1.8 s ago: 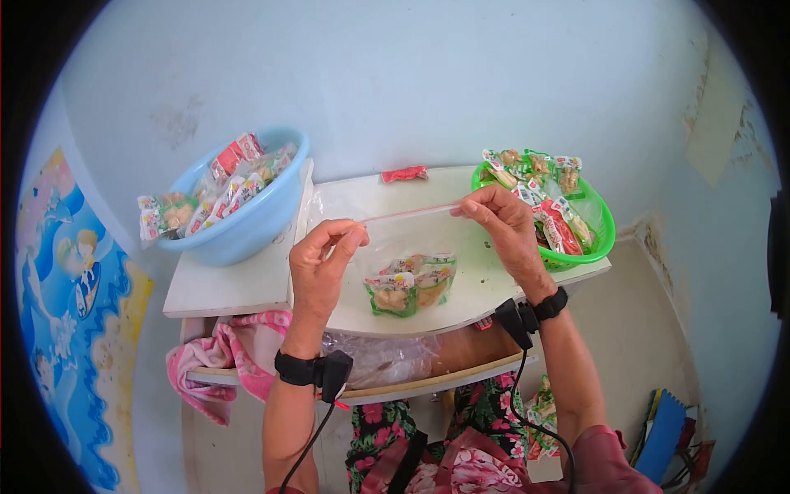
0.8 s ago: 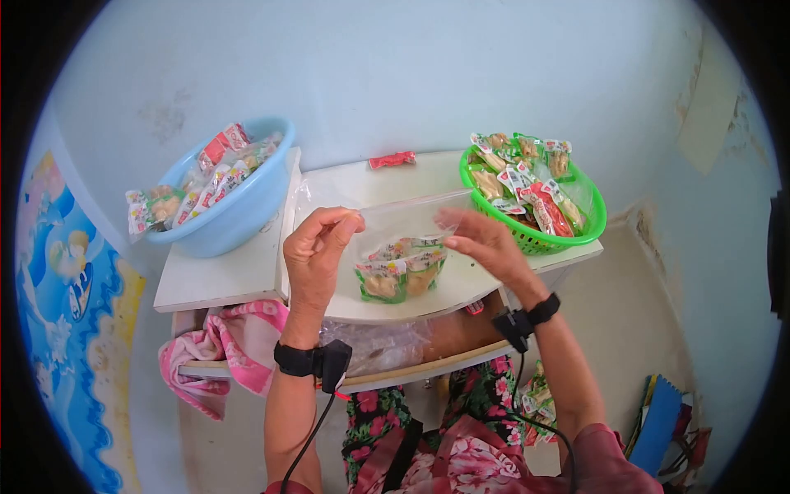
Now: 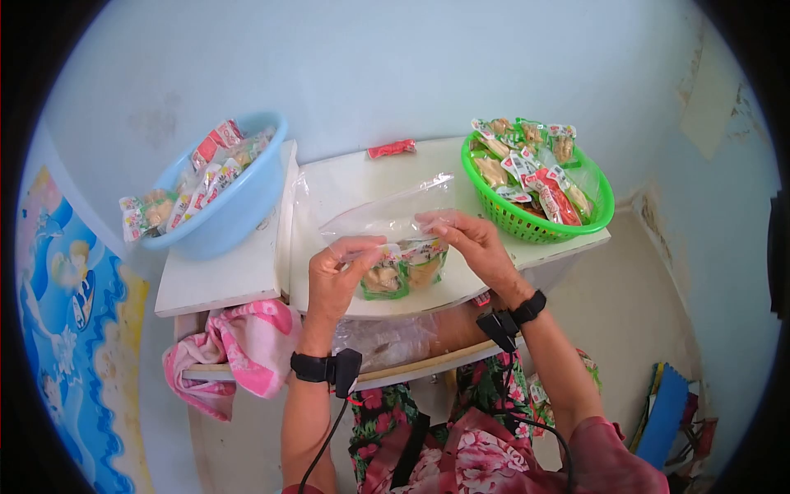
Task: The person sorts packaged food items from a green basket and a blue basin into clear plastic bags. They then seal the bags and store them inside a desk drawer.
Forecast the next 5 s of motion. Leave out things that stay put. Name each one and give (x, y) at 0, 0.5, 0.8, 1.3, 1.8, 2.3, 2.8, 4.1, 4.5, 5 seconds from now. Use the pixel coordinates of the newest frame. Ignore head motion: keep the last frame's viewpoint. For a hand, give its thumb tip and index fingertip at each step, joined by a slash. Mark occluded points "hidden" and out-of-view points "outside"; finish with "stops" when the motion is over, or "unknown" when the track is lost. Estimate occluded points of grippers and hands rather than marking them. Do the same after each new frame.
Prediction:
clear zip bag of green snack packets: (400, 256) (404, 260) (406, 267) (406, 271) (407, 274) (393, 278) (399, 281) (213, 151) stops
left hand: (377, 254)/(378, 246) (371, 237)/(366, 226) (362, 236)/(343, 216) (361, 236)/(349, 242) (397, 283)/(384, 253) (396, 304)/(385, 274) (404, 306)/(367, 243) (395, 309)/(366, 245) (398, 303)/(386, 262) (397, 301)/(386, 268)
right hand: (438, 227)/(423, 230) (437, 220)/(438, 237) (442, 226)/(446, 222) (444, 234)/(432, 248) (448, 266)/(436, 252) (413, 275)/(409, 243) (406, 273)/(423, 257) (218, 127)/(240, 135) (249, 105)/(263, 110) (277, 383)/(246, 367)

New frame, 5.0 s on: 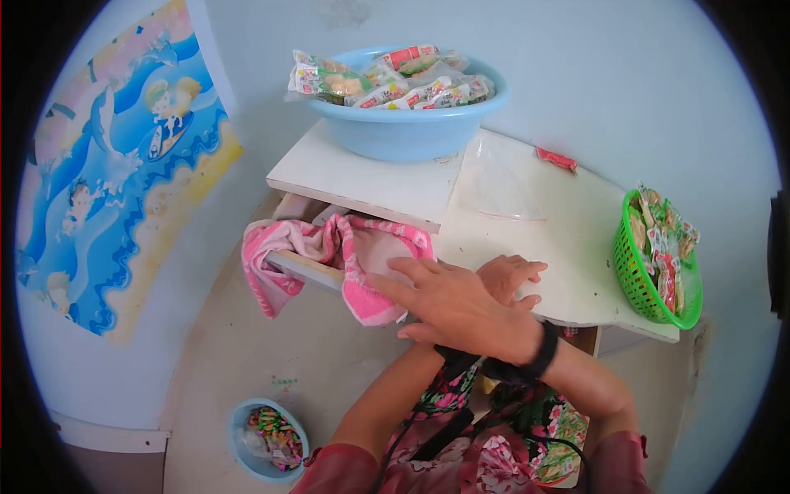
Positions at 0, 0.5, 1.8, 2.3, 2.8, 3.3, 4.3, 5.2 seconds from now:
pink and white towel: (339, 257) (387, 306) (350, 294) (334, 285) (345, 289) (419, 212) (364, 260) (364, 260)
empty clear plastic bag: hidden hidden hidden hidden hidden hidden (519, 328) (494, 322)
left hand: (534, 297)/(542, 264) (531, 295)/(541, 265) (529, 289)/(532, 270) (525, 292)/(532, 265) (526, 291)/(536, 266) (527, 307)/(534, 288) (528, 280)/(538, 253) (489, 348)/(496, 339)
right hand: (405, 318)/(382, 287) (523, 288)/(545, 263) (452, 383)/(412, 390) (457, 385)/(417, 404) (473, 383)/(421, 399) (432, 247)/(425, 231) (526, 385)/(523, 370) (533, 349)/(532, 346)

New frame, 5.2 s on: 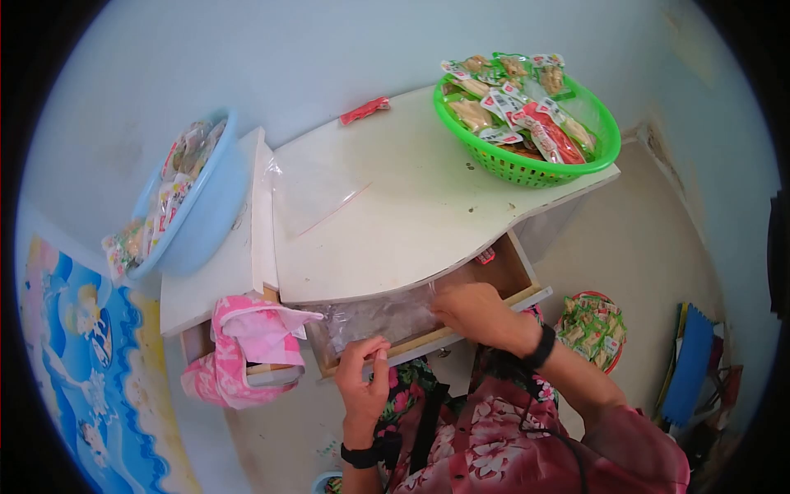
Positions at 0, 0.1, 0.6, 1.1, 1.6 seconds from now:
pink and white towel: (244, 348) (244, 348) (244, 348) (244, 348) (221, 367)
empty clear plastic bag: (383, 316) (391, 315) (455, 278) (405, 311) (384, 323)
left hand: (379, 352)/(379, 340) (374, 350)/(372, 338) (349, 358)/(335, 345) (225, 405)/(197, 405) (156, 389)/(159, 390)
right hand: (439, 313)/(439, 310) (451, 313)/(443, 310) (529, 243)/(523, 229) (481, 282)/(474, 275) (448, 289)/(440, 284)

